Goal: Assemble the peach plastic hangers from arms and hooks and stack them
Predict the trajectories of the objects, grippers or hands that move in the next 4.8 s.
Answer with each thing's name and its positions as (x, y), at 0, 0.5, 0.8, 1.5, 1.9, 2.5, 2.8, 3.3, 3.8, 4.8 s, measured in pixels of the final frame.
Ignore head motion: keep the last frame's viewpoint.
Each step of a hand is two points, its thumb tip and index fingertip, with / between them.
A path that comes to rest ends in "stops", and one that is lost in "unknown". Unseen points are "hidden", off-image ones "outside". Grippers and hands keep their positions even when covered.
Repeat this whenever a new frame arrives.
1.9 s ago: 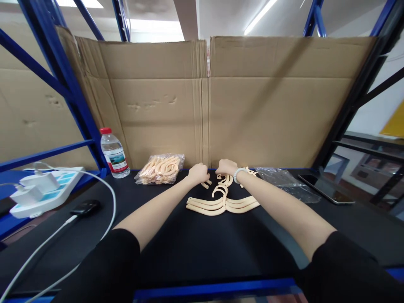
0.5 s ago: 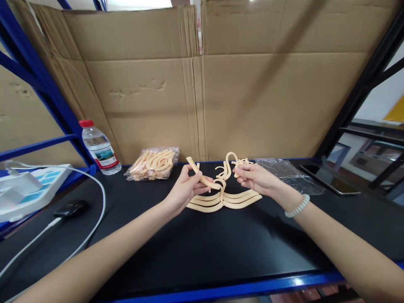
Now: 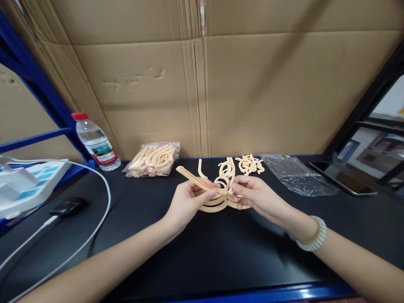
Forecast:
peach plastic hanger arm: (201, 183) (198, 191) (197, 192) (196, 191) (196, 192) (196, 189) (195, 189) (188, 190) (180, 186) (185, 189)
peach plastic hanger hook: (232, 173) (232, 175) (231, 176) (232, 178) (233, 177) (236, 179) (234, 179) (219, 172) (210, 164) (225, 168)
left hand: (219, 193)/(214, 187) (221, 196)/(216, 193) (225, 203)/(219, 197) (226, 205)/(216, 200) (227, 204)/(217, 201) (227, 201)/(217, 199) (226, 200)/(215, 200) (218, 192)/(203, 196) (209, 184)/(195, 191) (215, 189)/(212, 183)
right hand: (229, 184)/(231, 191) (227, 190)/(230, 195) (226, 193)/(227, 199) (228, 194)/(231, 198) (228, 196)/(233, 199) (226, 197)/(228, 198) (223, 198)/(228, 199) (229, 178)/(230, 182) (230, 170)/(235, 173) (226, 187)/(222, 185)

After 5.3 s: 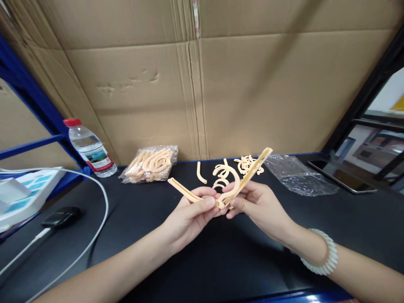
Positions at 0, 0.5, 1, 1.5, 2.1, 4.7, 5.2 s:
peach plastic hanger arm: (191, 195) (186, 198) (185, 199) (207, 206) (206, 221) (206, 227) (206, 227)
peach plastic hanger hook: (231, 176) (235, 177) (228, 173) (244, 183) (221, 190) stops
peach plastic hanger arm: (248, 177) (249, 179) (246, 177) (260, 202) (250, 213) (249, 217) (249, 217)
left hand: (217, 201)/(216, 196) (221, 201)/(217, 196) (219, 199)/(215, 194) (214, 210)/(209, 206) (201, 222)/(200, 222) unknown
right hand: (226, 199)/(223, 190) (226, 200)/(226, 195) (226, 198)/(227, 194) (267, 205)/(266, 196) (259, 205)/(257, 207) (276, 168)/(270, 168) (275, 169)/(270, 163)

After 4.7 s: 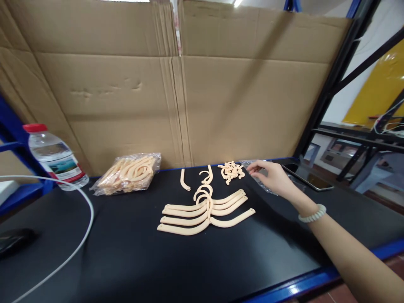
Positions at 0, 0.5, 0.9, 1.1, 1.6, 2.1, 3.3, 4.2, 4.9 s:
peach plastic hanger arm: (183, 181) (183, 181) (183, 181) (183, 181) (186, 185) (185, 176) (176, 204) (176, 213) (178, 219)
peach plastic hanger hook: (205, 175) (205, 175) (205, 175) (205, 175) (207, 178) (203, 177) (218, 199) (213, 190) (214, 194)
right hand: (255, 173)/(250, 173) (254, 174)/(250, 169) (257, 174)/(248, 170) (249, 172)/(243, 171) (206, 173)/(209, 171) (201, 177)/(204, 173) (211, 208)/(212, 207) (212, 206)/(212, 210) (210, 215)/(213, 214)

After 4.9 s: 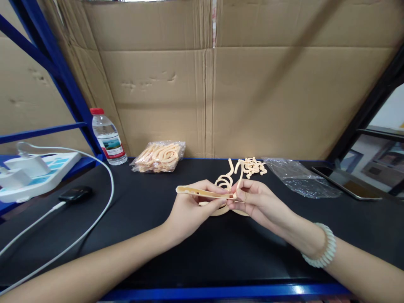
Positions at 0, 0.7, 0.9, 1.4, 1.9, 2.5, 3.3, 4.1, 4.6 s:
peach plastic hanger arm: (203, 193) (202, 183) (201, 181) (201, 188) (182, 176) (185, 183) (194, 187) (196, 190) (198, 192)
peach plastic hanger hook: (241, 172) (246, 175) (247, 175) (235, 176) (208, 159) (208, 163) (220, 173) (223, 178) (223, 177)
peach plastic hanger arm: (231, 167) (231, 167) (231, 167) (231, 167) (230, 165) (236, 151) (242, 170) (242, 174) (242, 176)
left hand: (230, 199)/(226, 195) (233, 196)/(228, 193) (231, 193)/(224, 189) (235, 204)/(217, 200) (216, 182)/(210, 176) (219, 186)/(216, 180) (226, 200)/(225, 192) (230, 205)/(229, 198) (230, 210)/(229, 204)
right hand: (234, 192)/(235, 194) (232, 190)/(237, 194) (232, 189)/(235, 192) (233, 179)/(233, 183) (226, 167)/(233, 171) (234, 163)/(237, 165) (234, 186)/(225, 175) (230, 199)/(230, 193) (230, 203)/(227, 191)

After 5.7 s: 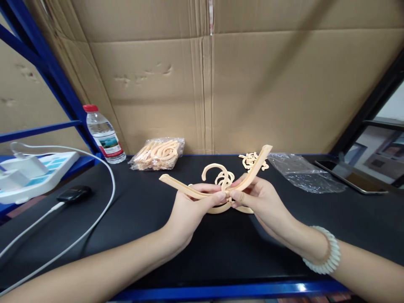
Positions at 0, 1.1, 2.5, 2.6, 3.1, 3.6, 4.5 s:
peach plastic hanger arm: (191, 192) (209, 223) (204, 178) (204, 177) (204, 178) (198, 174) (205, 176)
peach plastic hanger hook: (216, 170) (239, 193) (224, 164) (225, 162) (222, 162) (215, 159) (221, 159)
peach plastic hanger arm: (253, 173) (257, 214) (241, 179) (242, 178) (241, 182) (234, 177) (241, 176)
assembled peach plastic hanger: (231, 198) (231, 198) (223, 177) (224, 175) (224, 175) (218, 172) (224, 171)
assembled peach plastic hanger: (231, 192) (231, 192) (223, 174) (224, 173) (226, 171) (219, 169) (226, 167)
assembled peach plastic hanger: (232, 187) (232, 187) (224, 170) (225, 169) (227, 167) (221, 166) (227, 164)
left hand: (227, 195)/(224, 189) (202, 206)/(204, 210) (218, 183)/(215, 169) (220, 181)/(216, 168) (219, 181)/(215, 168) (212, 178)/(209, 167) (220, 178)/(214, 159)
right hand: (227, 193)/(231, 188) (265, 216)/(268, 211) (229, 185)/(232, 170) (231, 178)/(231, 168) (238, 160)/(240, 154) (248, 162)/(247, 157) (249, 162)/(243, 157)

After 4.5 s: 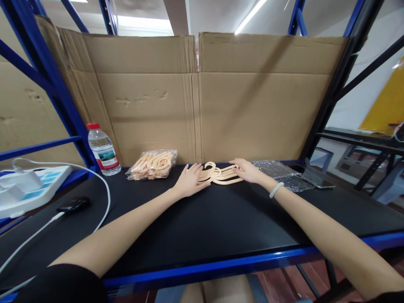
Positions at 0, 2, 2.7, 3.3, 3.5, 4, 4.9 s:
peach plastic hanger arm: (196, 182) (196, 183) (198, 181) (185, 179) stops
right hand: (233, 168)/(228, 164) (237, 177)/(234, 177) (239, 173)/(237, 175) (242, 160)/(239, 161) (248, 163)/(248, 166) (249, 169)/(250, 173) (251, 167)/(250, 168)

